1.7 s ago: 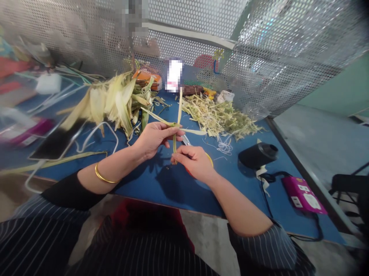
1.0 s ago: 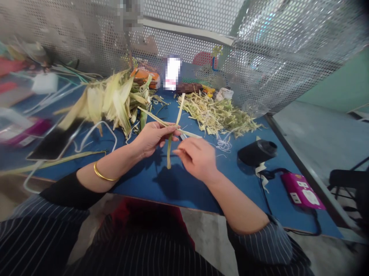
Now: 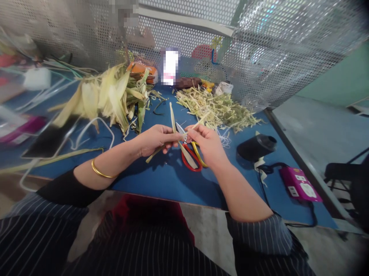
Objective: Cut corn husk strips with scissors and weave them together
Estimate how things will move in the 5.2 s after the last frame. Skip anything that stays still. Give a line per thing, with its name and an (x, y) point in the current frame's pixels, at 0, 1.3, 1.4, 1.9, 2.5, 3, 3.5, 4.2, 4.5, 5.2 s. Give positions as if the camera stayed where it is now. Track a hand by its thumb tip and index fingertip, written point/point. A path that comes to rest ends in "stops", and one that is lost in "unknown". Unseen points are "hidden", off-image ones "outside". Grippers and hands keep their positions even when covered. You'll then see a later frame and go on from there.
woven corn husk strips: (178, 140) (187, 157) (188, 158) (184, 142) (182, 143) (179, 125) (180, 128) (177, 127) (177, 132) (178, 131)
left hand: (185, 136)/(182, 142) (193, 157)/(184, 168) (194, 159)/(184, 169) (189, 138)/(191, 147) (190, 145)/(188, 150) (183, 128)/(187, 124) (183, 131)/(186, 128) (178, 128)/(183, 128) (184, 133)/(181, 135) (180, 127)/(181, 134)
right hand: (189, 131)/(187, 135) (185, 134)/(188, 142) (185, 135)/(188, 142) (205, 121)/(200, 127) (188, 131)/(188, 137) (180, 137)/(179, 140) (182, 139)/(184, 147) (188, 132)/(189, 132) (183, 138)/(184, 144) (188, 130)/(185, 141)

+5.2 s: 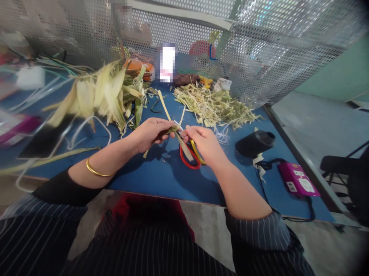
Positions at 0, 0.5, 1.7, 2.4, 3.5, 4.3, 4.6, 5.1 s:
woven corn husk strips: (175, 129) (179, 137) (180, 136) (172, 126) (172, 122) (176, 127) (176, 129) (171, 119)
left hand: (177, 124)/(179, 132) (185, 141)/(178, 149) (182, 130)/(187, 141) (175, 123)/(176, 129) (174, 123)/(177, 124) (174, 126)/(177, 128) (175, 130)/(179, 130) (170, 120)/(176, 120)
right hand: (185, 127)/(183, 138) (183, 130)/(188, 137) (201, 119)/(193, 120) (182, 129)/(179, 136) (178, 127)/(176, 133) (178, 131)/(177, 135) (178, 134)/(177, 137) (177, 133)/(180, 116)

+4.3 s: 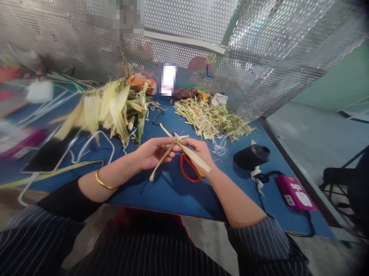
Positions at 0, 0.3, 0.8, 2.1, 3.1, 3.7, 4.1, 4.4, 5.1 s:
woven corn husk strips: (176, 142) (177, 144) (172, 135) (176, 141) (175, 143) (171, 142) (179, 169) (178, 161) (168, 137)
left hand: (175, 141)/(178, 143) (176, 145)/(180, 145) (171, 135)/(177, 135) (180, 141)/(180, 143) (177, 139)/(179, 143) (175, 140)/(176, 140) (190, 172)/(186, 178) (185, 159)/(185, 165) (167, 130)/(172, 132)
right hand: (178, 146)/(177, 149) (178, 148)/(177, 151) (178, 148)/(181, 131) (179, 144)/(176, 143) (183, 144)/(182, 145) (189, 139)/(188, 141) (175, 148)/(172, 154) (184, 146)/(185, 149) (174, 156)/(169, 152)

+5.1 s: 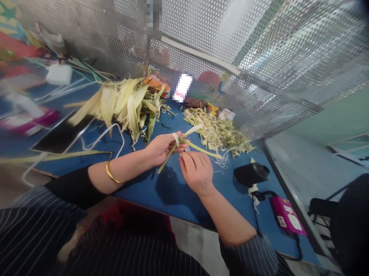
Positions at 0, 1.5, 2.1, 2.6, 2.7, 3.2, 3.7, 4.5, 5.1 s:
woven corn husk strips: (180, 140) (184, 142) (191, 155) (187, 144) (186, 144) (184, 144) (187, 145) (189, 151) (189, 157)
left hand: (180, 134)/(185, 137) (187, 142)/(185, 144) (194, 161)/(191, 164) (189, 145)/(185, 149) (188, 145)/(186, 148) (188, 144)/(187, 146) (190, 146)/(183, 144) (191, 151)/(186, 150) (192, 160)/(189, 159)
right hand: (183, 160)/(179, 155) (190, 156)/(182, 151) (195, 149)/(194, 154) (197, 151)/(196, 148) (198, 151)/(195, 150) (194, 147)/(190, 149) (201, 150)/(199, 149) (194, 154)/(195, 161) (193, 153)/(191, 157)

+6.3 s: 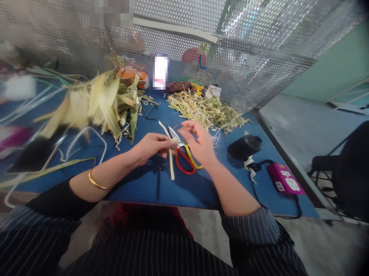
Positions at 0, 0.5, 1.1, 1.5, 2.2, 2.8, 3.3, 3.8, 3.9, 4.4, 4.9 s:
woven corn husk strips: (173, 144) (170, 141) (167, 132) (167, 134) (164, 132) (166, 134) (173, 145) (175, 146) (175, 149) (176, 154) (178, 156)
left hand: (178, 143)/(175, 149) (175, 140)/(171, 144) (171, 135)/(170, 138) (171, 133)/(171, 138) (165, 124)/(167, 133) (170, 132)/(166, 135) (177, 143)/(176, 149) (177, 149)/(174, 154) (177, 148)/(175, 154) (183, 157)/(180, 164) (184, 158)/(178, 166)
right hand: (183, 132)/(181, 128) (184, 132)/(182, 132) (163, 152)/(159, 146) (159, 161)/(159, 158) (175, 141)/(177, 142) (176, 140)/(176, 149) (178, 137)/(178, 140) (178, 137)/(181, 143) (179, 139)/(185, 151) (172, 143)/(175, 148) (178, 136)/(177, 141)

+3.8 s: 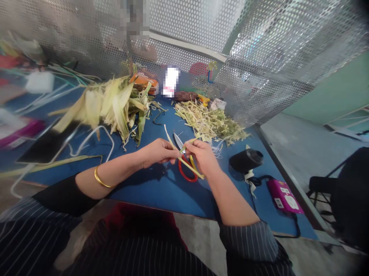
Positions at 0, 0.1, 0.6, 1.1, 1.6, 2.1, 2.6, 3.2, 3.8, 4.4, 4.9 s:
woven corn husk strips: (180, 153) (180, 155) (181, 160) (183, 162) (180, 151) (182, 153) (177, 137) (175, 136) (174, 140) (172, 140) (176, 143)
left hand: (183, 155)/(179, 160) (184, 154)/(180, 159) (188, 163)/(184, 171) (189, 165)/(182, 172) (183, 148)/(180, 155) (186, 154)/(181, 161) (181, 142)/(182, 140) (177, 141)/(178, 139) (179, 144)/(177, 147) (177, 140)/(175, 142) (181, 141)/(179, 148)
right hand: (185, 143)/(186, 150) (185, 145)/(189, 158) (179, 149)/(181, 154) (185, 143)/(183, 147) (188, 141)/(184, 145) (188, 140)/(185, 147) (173, 151)/(172, 154) (186, 141)/(184, 143) (190, 145)/(182, 155) (175, 157)/(171, 158) (198, 135)/(189, 139)

